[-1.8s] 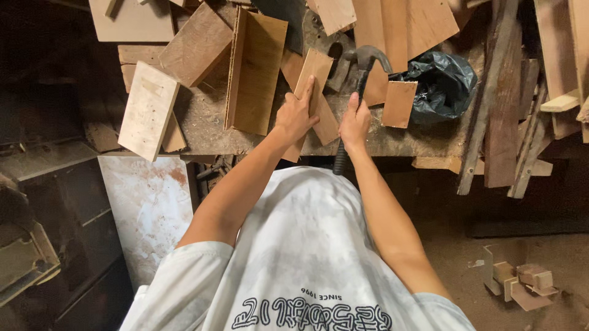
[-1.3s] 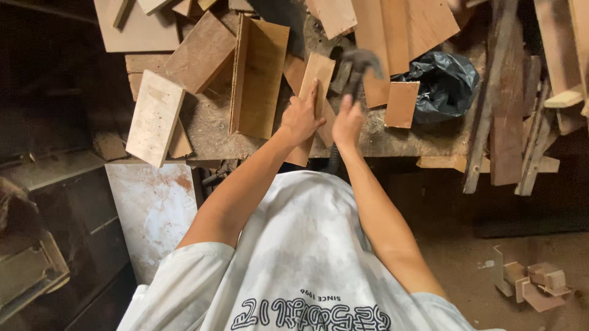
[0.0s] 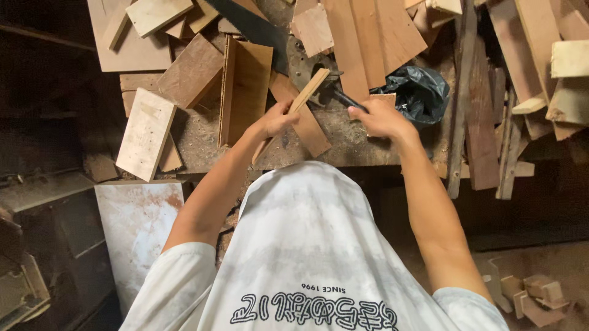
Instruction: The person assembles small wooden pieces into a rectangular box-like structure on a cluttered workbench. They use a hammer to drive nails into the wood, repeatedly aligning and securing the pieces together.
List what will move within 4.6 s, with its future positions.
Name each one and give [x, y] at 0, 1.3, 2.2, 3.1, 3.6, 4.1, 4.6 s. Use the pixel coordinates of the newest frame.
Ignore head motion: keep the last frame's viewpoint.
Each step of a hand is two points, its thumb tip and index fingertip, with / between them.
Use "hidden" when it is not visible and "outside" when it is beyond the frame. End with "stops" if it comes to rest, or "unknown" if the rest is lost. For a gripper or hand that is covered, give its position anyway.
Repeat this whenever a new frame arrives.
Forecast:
black-handled claw hammer: [359, 107] [352, 132] [343, 127] [340, 120] stops
narrow plywood plank: [294, 110] [269, 73] [271, 84] [267, 98] [267, 96] [281, 92] [262, 93]
left hand: [299, 119]/[300, 109] [273, 56]/[276, 66] [278, 75]/[277, 79] [274, 96]/[271, 93] [277, 92]/[273, 91] [293, 92]/[289, 86] [252, 86]/[272, 75]
right hand: [351, 110]/[362, 121] [343, 140]/[348, 132] [341, 134]/[349, 129] [315, 118]/[318, 112] [310, 122]/[304, 114] [404, 95]/[412, 86] [317, 114]/[322, 103]

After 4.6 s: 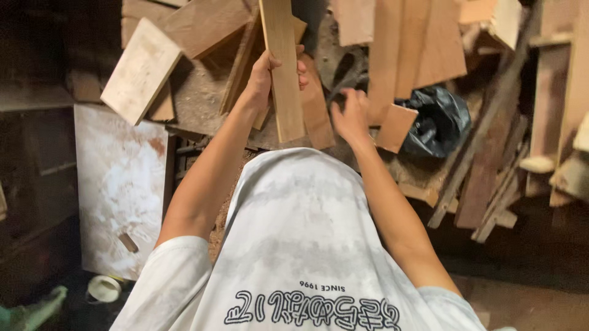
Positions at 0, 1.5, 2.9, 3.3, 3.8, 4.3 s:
narrow plywood plank: [284, 69] [294, 46] [300, 86] [302, 75] [292, 66] [274, 68]
L-shaped plywood assembly: [250, 64] [255, 65] [276, 99] [271, 87] [259, 76] [247, 77]
left hand: [277, 60]/[300, 51] [243, 72]/[229, 44] [270, 96]/[253, 75] [269, 86]/[253, 61] [263, 92]/[257, 67] [239, 56]/[208, 29]
right hand: [334, 105]/[342, 94] [286, 82]/[302, 55] [306, 97]/[309, 93] [303, 92]/[302, 85] [293, 101]/[305, 69] [287, 105]/[303, 69]

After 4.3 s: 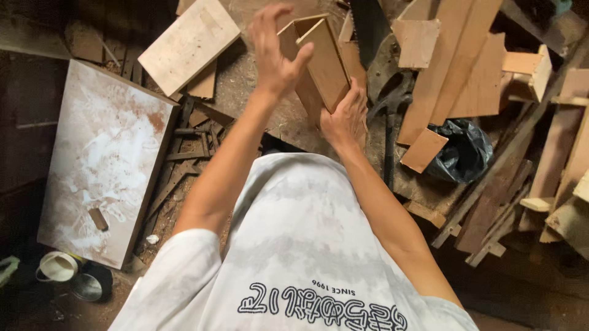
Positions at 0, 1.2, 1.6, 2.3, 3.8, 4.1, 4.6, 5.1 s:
narrow plywood plank: [326, 69] [304, 99] [278, 97] [299, 93] [313, 86] [312, 85] [313, 92] [300, 97]
L-shaped plywood assembly: [308, 69] hidden [302, 91] [340, 79] [339, 70] [338, 71] [337, 78] [335, 84]
left hand: [314, 47]/[288, 9] [311, 50]/[300, 43] [255, 40]/[253, 40] [290, 30]/[297, 43] [313, 19]/[313, 36] [311, 20]/[313, 34] [321, 39]/[314, 39] [299, 50]/[278, 39]
right hand: [325, 108]/[354, 79] [312, 111]/[322, 96] [317, 115]/[319, 93] [324, 105]/[359, 80] [313, 113]/[357, 66] [314, 114]/[357, 69] [315, 108]/[350, 85] [323, 101]/[342, 94]

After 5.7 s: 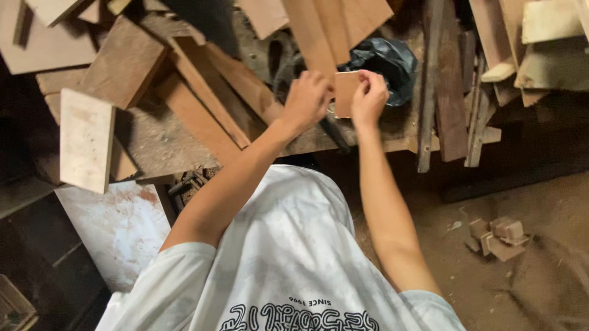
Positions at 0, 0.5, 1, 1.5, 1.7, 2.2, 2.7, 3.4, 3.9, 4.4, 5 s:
small rectangular plywood piece: [346, 94] [337, 92] [321, 75] [300, 92] [295, 94] stops
black plastic bag of nails: [385, 70] [385, 70] [385, 70] [385, 70] [385, 70] [403, 85] [391, 110] [372, 105] [374, 101] [371, 100] [361, 109]
stack of long plywood boards: [327, 26] [327, 26] [327, 26] [295, 7] [277, 28] [288, 31] stops
bunch of small loose nails: hidden hidden hidden [396, 23] [396, 23] [396, 23] [396, 23] [387, 34] [448, 51] hidden hidden
left hand: [329, 96]/[331, 90] [341, 123]/[346, 106] [330, 98]/[329, 78] [310, 60]/[306, 34] [330, 59]/[331, 47] [343, 102]/[336, 82] [355, 105]/[353, 91] [341, 97]/[335, 87] [346, 90]/[341, 74] [339, 100]/[341, 76] [335, 114]/[333, 98]
right hand: [366, 82]/[361, 74] [362, 88]/[367, 83] [371, 81]/[375, 71] [312, 45]/[318, 37] [309, 65]/[307, 65] [379, 71]/[381, 58] [395, 90]/[391, 85] [349, 70]/[342, 54] [373, 89]/[374, 82] [366, 107]/[357, 94] [357, 86]/[355, 83]

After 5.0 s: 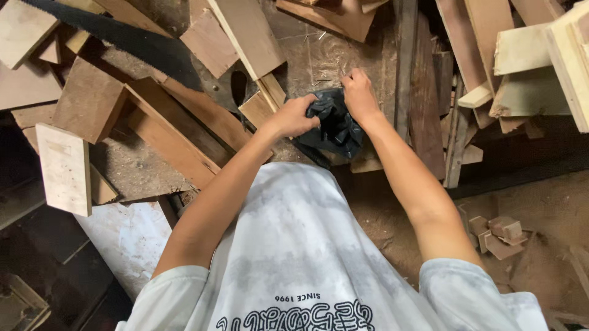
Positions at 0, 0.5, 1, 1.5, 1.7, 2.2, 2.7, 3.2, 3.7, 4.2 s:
black plastic bag of nails: [333, 122] [335, 111] [341, 123] [340, 122] [338, 116] [339, 115] [339, 115] [359, 98] [354, 96] [360, 81]
left hand: [318, 121]/[318, 103] [318, 93]/[314, 80] [321, 132]/[325, 107] [322, 128]/[325, 105] [318, 116]/[319, 93] [320, 103]/[318, 86] [322, 95]/[316, 78] [346, 100]/[332, 100] [335, 108]/[343, 97] [340, 118]/[344, 103]
right hand: [347, 86]/[345, 83] [344, 110]/[342, 99] [333, 85]/[333, 66] [330, 56]/[310, 41] [345, 62]/[333, 48] [352, 71]/[349, 63] [349, 97]/[351, 93] [381, 99]/[384, 85] [371, 106]/[365, 98] [374, 75]/[374, 78]

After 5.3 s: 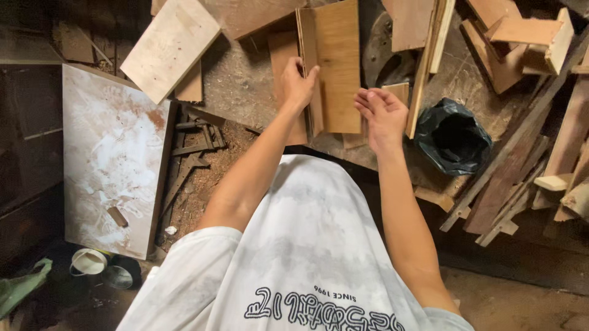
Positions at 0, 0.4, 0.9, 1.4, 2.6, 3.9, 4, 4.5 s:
narrow plywood plank: [284, 89] [284, 89] [266, 85] [257, 78] [279, 78] [258, 69] stops
L-shaped plywood assembly: [329, 69] [303, 78] stops
left hand: [317, 67]/[303, 64] [299, 72]/[271, 63] [266, 58]/[256, 56] [248, 48]/[247, 45] [273, 51]/[272, 59] [336, 87]/[345, 73] [344, 86]/[352, 76] [357, 83]/[359, 76]
right hand: [372, 93]/[370, 91] [370, 100]/[369, 95] [336, 101]/[339, 101] [336, 92]/[333, 89] [348, 104]/[341, 99] [348, 76]/[347, 74] [353, 79]/[352, 77] [388, 104]/[383, 102]

